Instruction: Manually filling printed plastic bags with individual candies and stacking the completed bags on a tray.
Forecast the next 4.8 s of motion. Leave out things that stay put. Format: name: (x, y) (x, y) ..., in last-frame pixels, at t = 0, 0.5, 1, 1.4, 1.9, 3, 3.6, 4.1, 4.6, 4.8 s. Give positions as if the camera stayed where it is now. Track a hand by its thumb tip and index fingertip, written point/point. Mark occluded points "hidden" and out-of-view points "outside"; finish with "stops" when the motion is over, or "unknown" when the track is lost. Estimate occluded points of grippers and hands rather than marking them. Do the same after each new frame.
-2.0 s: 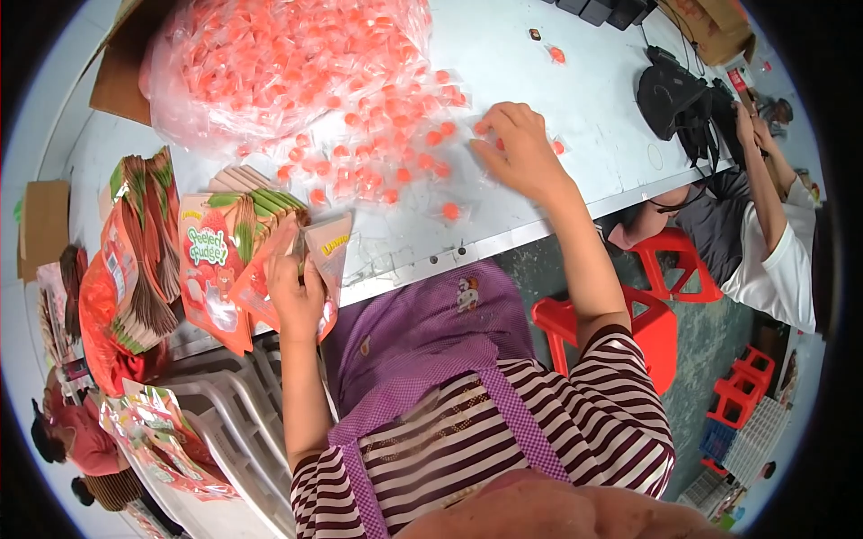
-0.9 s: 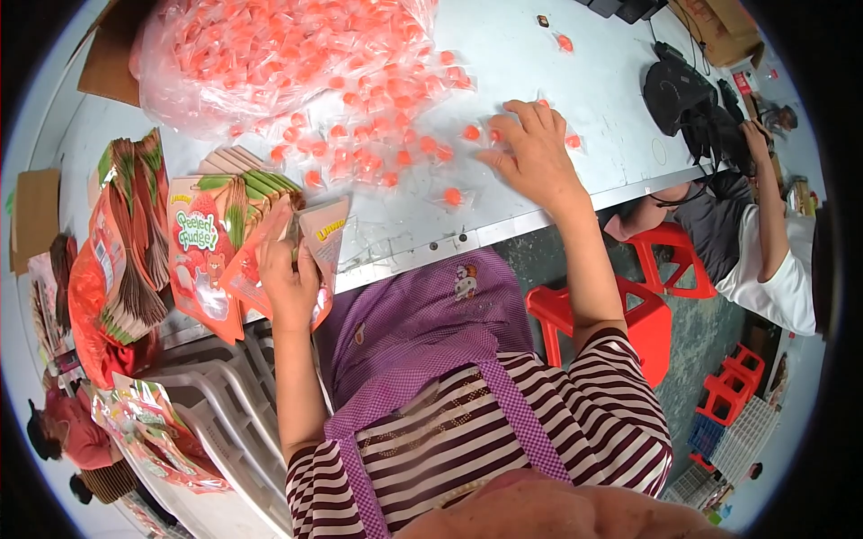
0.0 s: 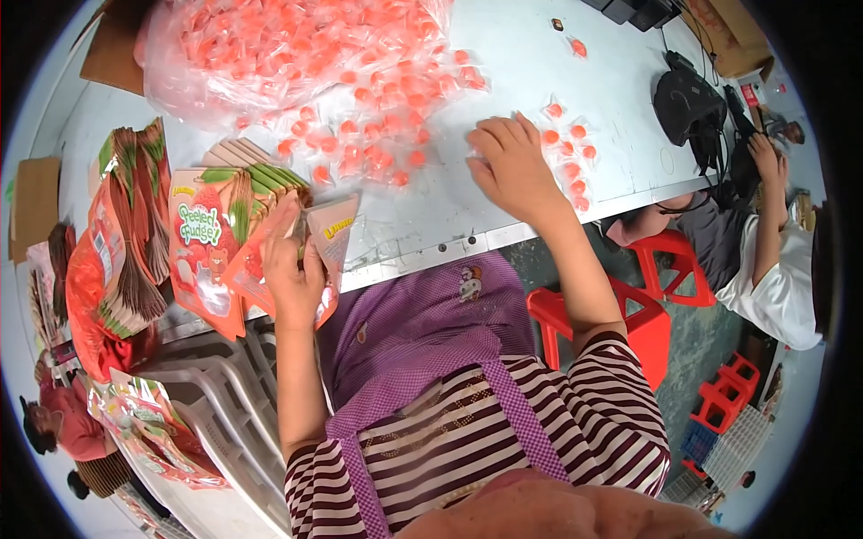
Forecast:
printed red candy pouch: (290, 260) (290, 260) (290, 260) (292, 262) (293, 259) (287, 259) (295, 262) (377, 226) (389, 225) (387, 225)
handful of wrapped pink candies: hidden (523, 151) (523, 151) (523, 151) (523, 151) (516, 159) (513, 172) (568, 169) (508, 209) (493, 208)
left hand: (306, 239)/(302, 235) (306, 238)/(300, 238) (307, 237)/(299, 237) (309, 239)/(301, 241) (306, 241)/(300, 219) (304, 237)/(299, 237) (313, 261)/(302, 257) (424, 252)/(419, 239) (433, 241)/(433, 230) (431, 241)/(430, 231)
right hand: (473, 165)/(471, 140) (482, 94)/(479, 65) (509, 113)/(508, 97) (494, 79)/(491, 73) (432, 177)/(427, 158) (493, 168)/(484, 138) (475, 166)/(480, 155) (543, 123)/(529, 129) (470, 172)/(462, 168) (462, 183)/(457, 179)

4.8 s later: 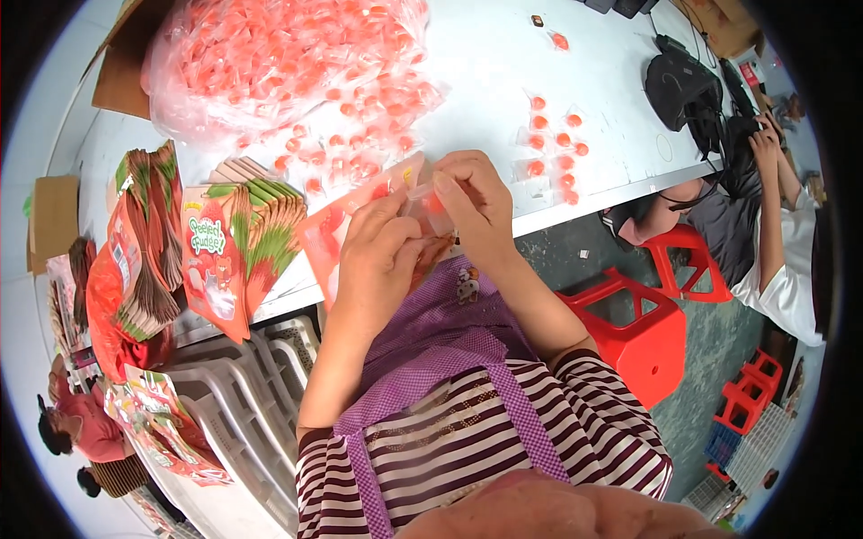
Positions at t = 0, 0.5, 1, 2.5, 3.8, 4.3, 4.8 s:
printed red candy pouch: (371, 229) (373, 230) (385, 247) (388, 216) (397, 189) (408, 187) (404, 190)
handful of wrapped pink candies: (437, 199) (444, 234) (436, 251) hidden hidden hidden hidden
handful of wrapped pink candies: (556, 147) (556, 147) (556, 147) (571, 137) (471, 155) (480, 149) (471, 171)
left hand: (415, 242)/(412, 232) (407, 262)/(410, 257) (393, 290)/(388, 293) (396, 255)/(409, 238) (461, 222)/(464, 201) (474, 211)/(482, 196) (450, 207)/(460, 195)
right hand: (439, 184)/(434, 180) (454, 260)/(433, 210) (434, 351)/(423, 265) (556, 118)/(562, 130) (447, 116)/(463, 145) (476, 101)/(473, 121) (464, 152)/(461, 152)

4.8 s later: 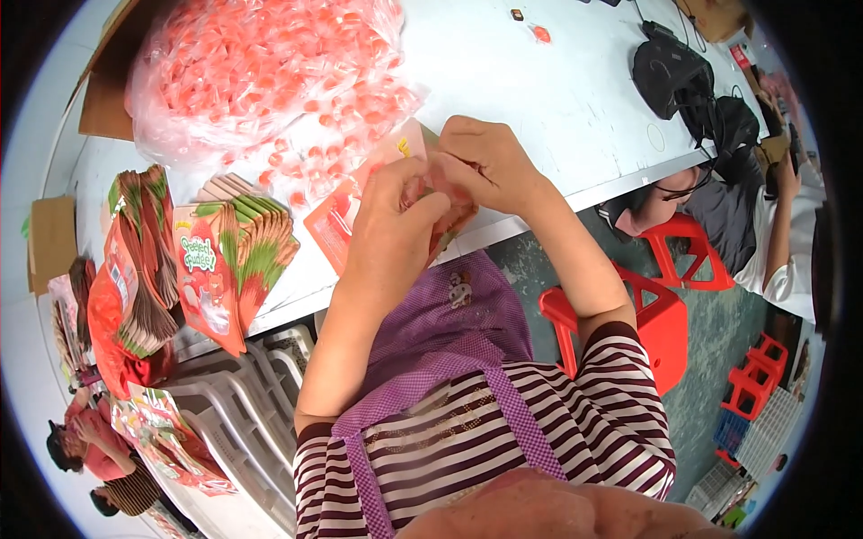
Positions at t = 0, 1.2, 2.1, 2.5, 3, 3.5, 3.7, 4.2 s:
printed red candy pouch: (384, 199) (374, 217) (339, 312) (325, 297) (342, 297) (350, 329) (360, 340) (339, 324)
handful of wrapped pink candies: (448, 178) (412, 205) hidden hidden hidden hidden hidden hidden
wrapped pink candy: hidden hidden (431, 213) (461, 201) (334, 312) hidden hidden hidden
left hand: (432, 213)/(441, 202) (399, 229)/(404, 229) (324, 353)/(313, 347) (304, 331)/(296, 335) (345, 331)/(337, 334) (392, 373)/(381, 359) (379, 392)/(343, 331) (313, 347)/(295, 325)
right hand: (443, 156)/(441, 157) (409, 168)/(414, 190) (371, 391)/(369, 336) (464, 207)/(453, 188) (390, 332)/(382, 307) (393, 350)/(374, 340) (399, 341)/(383, 329) (365, 317)/(363, 260)

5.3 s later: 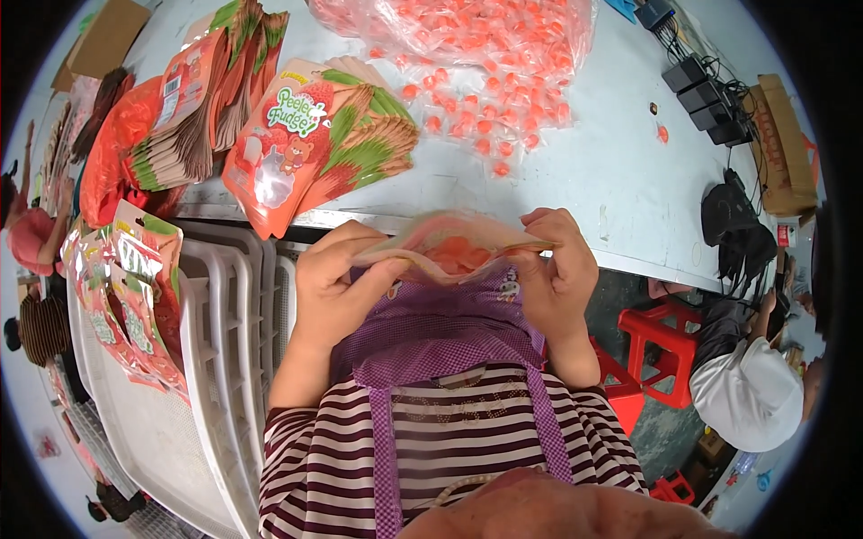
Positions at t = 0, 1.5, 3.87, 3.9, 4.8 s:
printed red candy pouch: (452, 253) (415, 290) (143, 330) stops
left hand: (400, 272)/(391, 245) (417, 315)/(420, 291) (336, 303)/(297, 236) (335, 271)/(299, 210) (327, 186)/(318, 159)
right hand: (505, 248)/(520, 238) (472, 285)/(455, 282) (334, 108)/(352, 66) (335, 108)/(353, 64) (342, 121)/(355, 123)

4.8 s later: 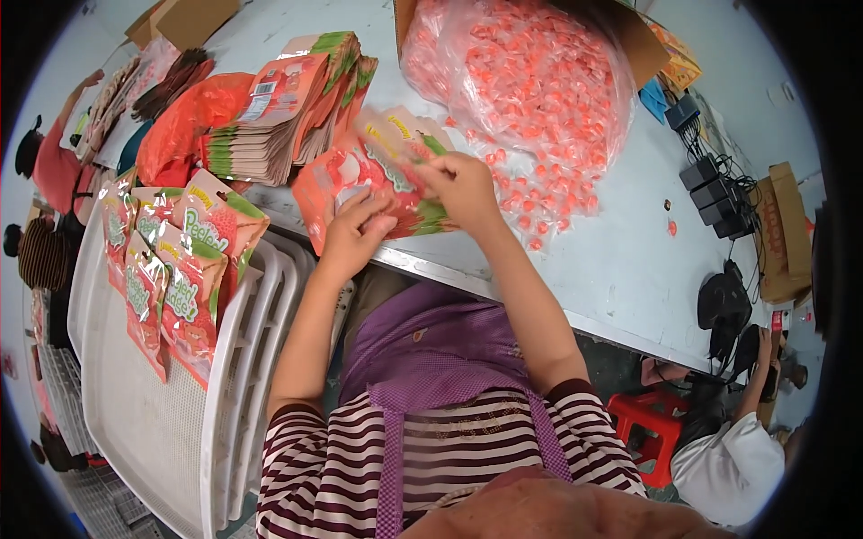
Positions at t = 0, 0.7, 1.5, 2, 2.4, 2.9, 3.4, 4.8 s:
printed red candy pouch: (367, 175) (389, 194) (394, 186) (432, 206) (442, 221) (444, 217) (437, 221) (434, 221)
left hand: (388, 226)/(385, 201) (409, 191)/(388, 161) (395, 156)/(375, 133) (436, 210)/(426, 200) (432, 229)/(445, 211) (432, 236)/(421, 225) (429, 227)/(418, 218) (426, 225)/(412, 216)
right hand: (418, 173)/(427, 179) (425, 222)/(436, 228) (432, 219)/(440, 231) (425, 233)/(445, 244) (450, 236)/(456, 237) (478, 228)/(486, 229) (584, 241)/(587, 227) (569, 289)/(588, 268)

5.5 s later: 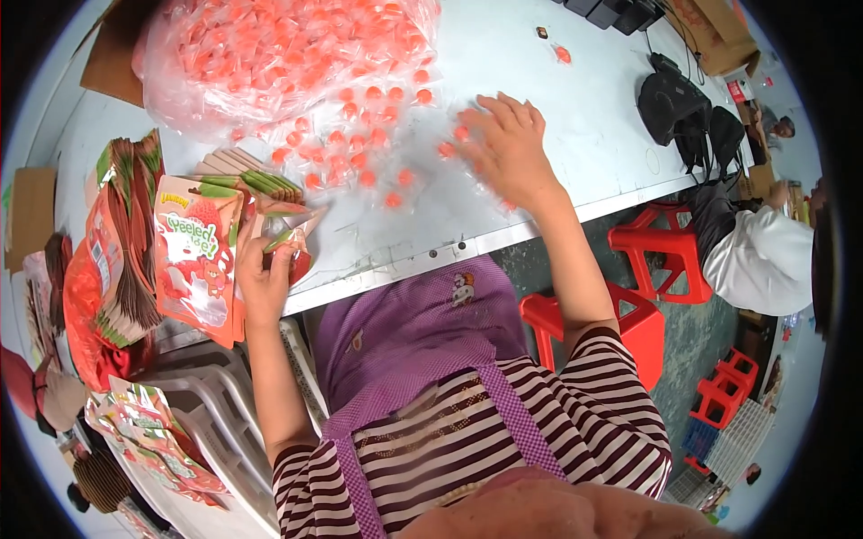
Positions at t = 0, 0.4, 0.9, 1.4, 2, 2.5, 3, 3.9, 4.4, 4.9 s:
printed red candy pouch: (283, 245) (284, 247) (286, 245) (288, 244) (288, 245) (289, 242) (286, 240) (287, 242) (286, 241) (301, 241)
handful of wrapped pink candies: (479, 146) (485, 153) (484, 160) (486, 174) (486, 174) (486, 174) hidden hidden (478, 174) (473, 166)
left hand: (284, 244)/(270, 244) (286, 244)/(271, 242) (291, 245)/(278, 244) (296, 244)/(278, 243) (295, 244)/(279, 245) (292, 242)/(277, 242) (295, 242)/(279, 242) (293, 242)/(276, 240) (289, 241)/(276, 239) (317, 257)/(299, 251)
right hand: (471, 141)/(464, 118) (452, 154)/(453, 136) (459, 155)/(453, 143) (456, 114)/(440, 98) (422, 122)/(410, 103) (432, 112)/(423, 97) (396, 147)/(388, 129) (418, 157)/(415, 144) (438, 198)/(428, 160) (439, 175)/(441, 158)

